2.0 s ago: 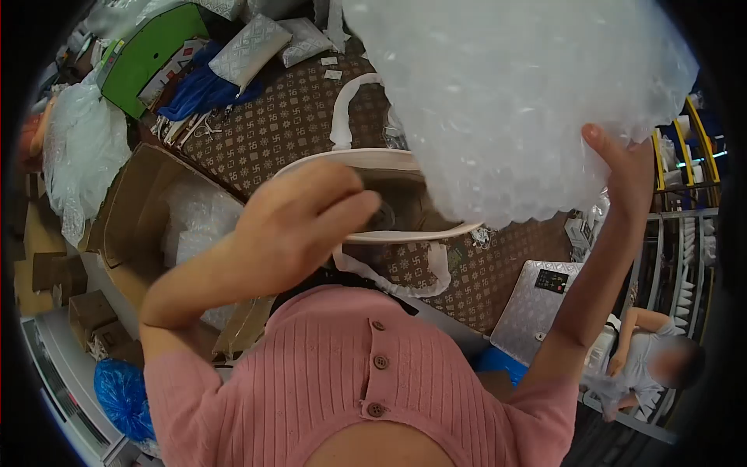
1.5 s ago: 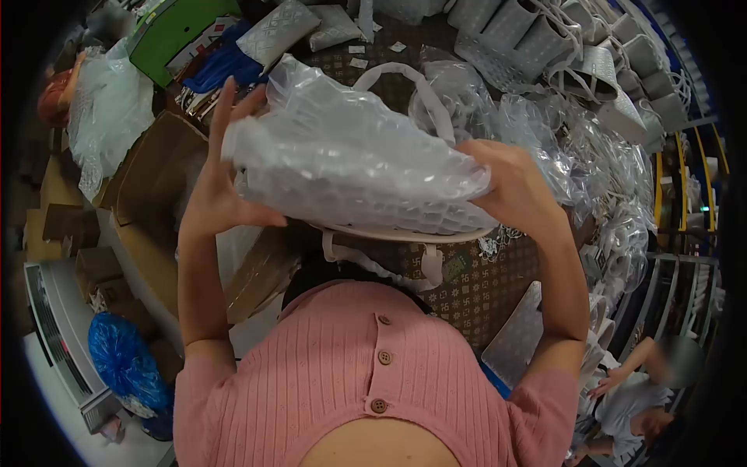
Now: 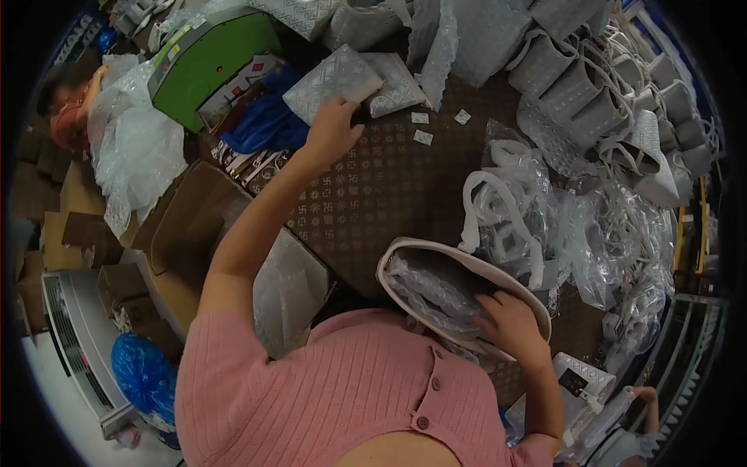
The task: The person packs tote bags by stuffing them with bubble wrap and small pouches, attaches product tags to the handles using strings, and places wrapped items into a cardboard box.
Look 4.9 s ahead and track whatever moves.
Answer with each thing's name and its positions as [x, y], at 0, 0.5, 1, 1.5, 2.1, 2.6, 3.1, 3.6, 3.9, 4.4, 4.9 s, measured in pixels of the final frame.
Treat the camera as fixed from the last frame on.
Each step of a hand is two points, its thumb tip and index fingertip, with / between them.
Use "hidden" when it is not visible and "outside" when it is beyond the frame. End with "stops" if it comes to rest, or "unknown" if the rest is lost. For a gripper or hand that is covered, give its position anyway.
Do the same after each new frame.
white patterned tote bag: [461, 300] [462, 283] [516, 355] [473, 293] [475, 290] [471, 290] [463, 299] [462, 291] [467, 291] [464, 276] [440, 250]
folded bubble wrap: [438, 294] [474, 277] stops
small white patterned pouch: [333, 85] [336, 62] [586, 265] [487, 312] stops
left hand: [367, 143]/[367, 113] [311, 80]/[317, 66] [526, 262]/[568, 254] [406, 304]/[414, 292] [411, 295]/[441, 289] [414, 302]/[435, 292] [396, 313]/[402, 311] [411, 302]/[412, 302] [407, 306]/[416, 299] [410, 303]/[414, 302] [395, 307]/[400, 298]
right hand: [484, 316]/[486, 297] [514, 281]/[524, 264] [575, 272]/[618, 216] [510, 329]/[525, 303] [420, 366]/[421, 354] [494, 311]/[498, 300] [449, 282]/[450, 274] [548, 197]/[544, 190] [525, 316]/[524, 303] [448, 311]/[442, 307] [570, 330]/[564, 326]

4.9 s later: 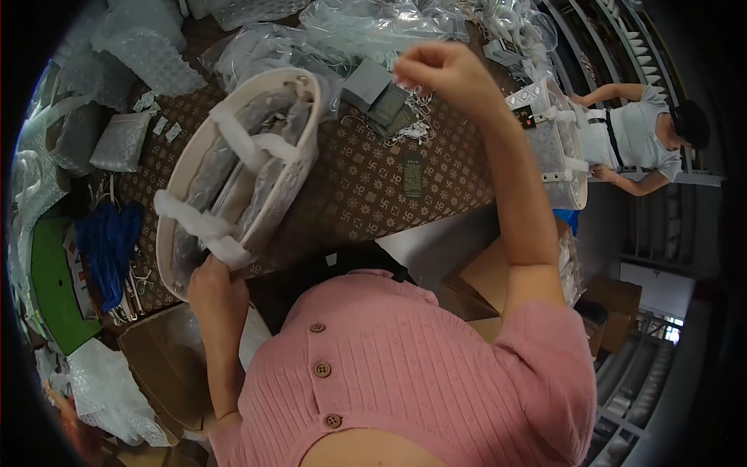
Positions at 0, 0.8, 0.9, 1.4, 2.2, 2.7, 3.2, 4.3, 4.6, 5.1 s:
dark product tag: [412, 176] [368, 170] [366, 172] [387, 160] [410, 139] [416, 163] [360, 216] [268, 232] [268, 243] hidden
white tag string: hidden [431, 122] [427, 121] [446, 139] [437, 121] [426, 154] [366, 216] [269, 240] [245, 247] [266, 249]
left hand: [239, 267]/[234, 257] [378, 163]/[375, 158] [375, 166]/[372, 162] [396, 150]/[391, 146] [429, 136]/[426, 120] [422, 172]/[424, 144] [362, 217]/[361, 214] [231, 262]/[229, 250] [231, 259]/[227, 249] [270, 294]/[264, 291]
right hand: [390, 82]/[392, 87] [435, 123]/[435, 125] [436, 120]/[437, 121] [464, 137]/[467, 139] [443, 126]/[445, 124] [426, 155]/[426, 160] [372, 211]/[377, 209] [238, 233]/[237, 226] [241, 242]/[241, 238] [295, 238]/[291, 237]

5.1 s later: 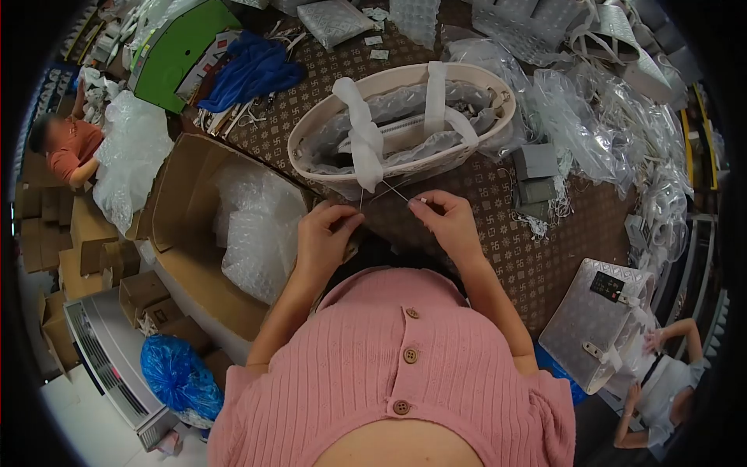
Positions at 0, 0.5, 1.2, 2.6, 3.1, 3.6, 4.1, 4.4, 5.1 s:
white patterned tote bag: [400, 131] [400, 131] [400, 131] [675, 196] [644, 219] [635, 219] stops
dark product tag: hidden hidden hidden [670, 270] hidden hidden hidden hidden [622, 233]
white tag string: [389, 189] [382, 206] [379, 204] [695, 256] hidden hidden hidden hidden hidden
white patterned tote bag: [619, 32] [619, 32] [619, 32] [619, 32] [619, 32] [614, 33] [644, 93] [629, 133] [415, 162]
left hand: [356, 219]/[354, 213] [370, 221]/[373, 223] [368, 217]/[372, 222] [466, 174]/[462, 179] [542, 33]/[537, 32] [538, 131]/[542, 112] [596, 104]/[584, 51] [615, 187]/[605, 94] [326, 118]/[328, 120]
right hand: [415, 204]/[411, 201] [392, 234]/[389, 232] [382, 232]/[384, 228] [693, 266]/[698, 256] [659, 260]/[661, 252] [604, 33]/[614, 43] unknown

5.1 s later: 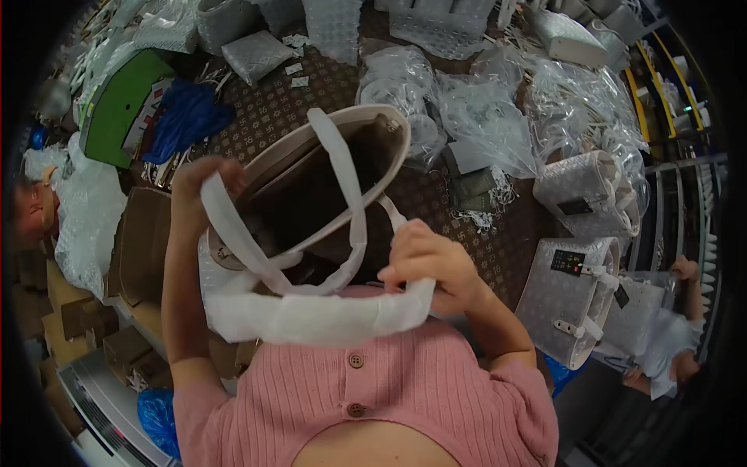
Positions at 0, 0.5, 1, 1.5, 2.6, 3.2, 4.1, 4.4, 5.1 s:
white patterned tote bag: [309, 193] [303, 189] [289, 146] [328, 125] [309, 154] [300, 180] [272, 186] [287, 187] [287, 187]
large bubble wrap sheet: hidden hidden hidden hidden hidden hidden [228, 286] [146, 304] [360, 329]
left hand: [232, 166]/[236, 167] [243, 158]/[235, 119] [237, 139]/[242, 125] [262, 113]/[270, 87] [286, 209]/[298, 188] [294, 239]/[297, 221] [244, 285]/[245, 288] [139, 305]/[143, 297] [271, 331]/[249, 330]
right hand: [393, 297]/[376, 271] [419, 210]/[399, 209] [308, 85]/[312, 81] [374, 49]/[369, 42] [422, 126]/[426, 121] [329, 158]/[331, 149] [233, 195]/[244, 181] [164, 341]/[147, 256] [564, 414]/[610, 393]

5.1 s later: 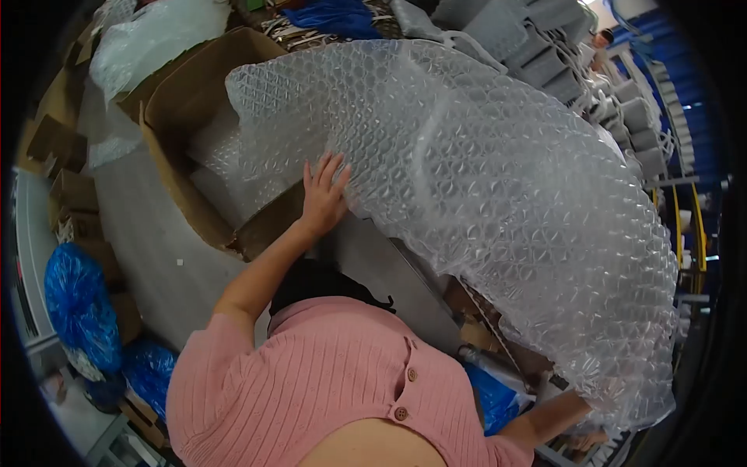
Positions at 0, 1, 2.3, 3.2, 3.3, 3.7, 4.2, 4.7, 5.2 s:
large bubble wrap sheet: [490, 193] [357, 192] [473, 242] [420, 264] [425, 262] [492, 243] [622, 236] [578, 78] [551, 80]
bubble wrap piece: hidden hidden hidden hidden hidden [276, 114] [356, 88] stops
left hand: [344, 194]/[345, 169] [313, 266]/[320, 258] [326, 144]/[335, 136] [434, 120]/[407, 132] [425, 130]/[395, 135] [217, 3]/[221, 6] [245, 172]/[248, 155] [507, 30]/outside outside/[453, 2]
right hand: [586, 350]/[616, 338] [392, 308]/[397, 297] [664, 361]/[676, 363] [510, 202]/[511, 233] [512, 205]/[520, 235] [602, 256]/[601, 245] unknown

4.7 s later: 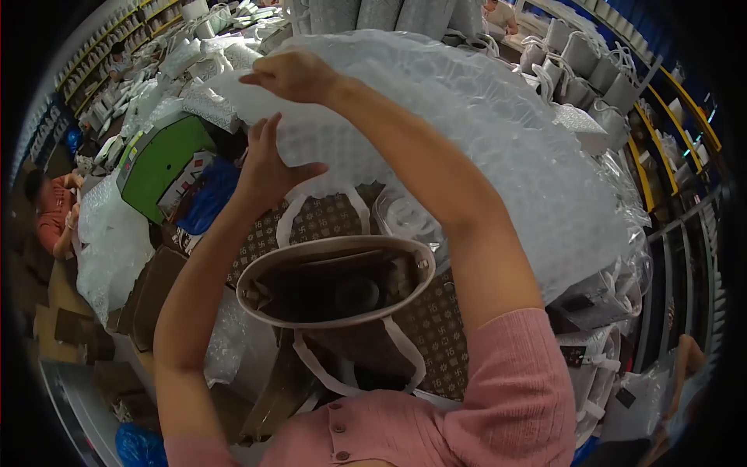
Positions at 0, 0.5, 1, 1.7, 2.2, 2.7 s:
large bubble wrap sheet: [467, 146] [452, 140] [461, 175] [475, 182] [480, 176] [521, 128]
left hand: [318, 174]/[282, 113] [292, 122]/[290, 129] [390, 122]/[373, 121] [383, 153]/[378, 173] [413, 150]/[390, 137] [369, 261]/[379, 181]
right hand: [248, 77]/[268, 74] [381, 65]/[390, 38] [450, 172]/[458, 160] [507, 207]/[528, 203] [525, 198]/[529, 196] [509, 172]/[532, 128]

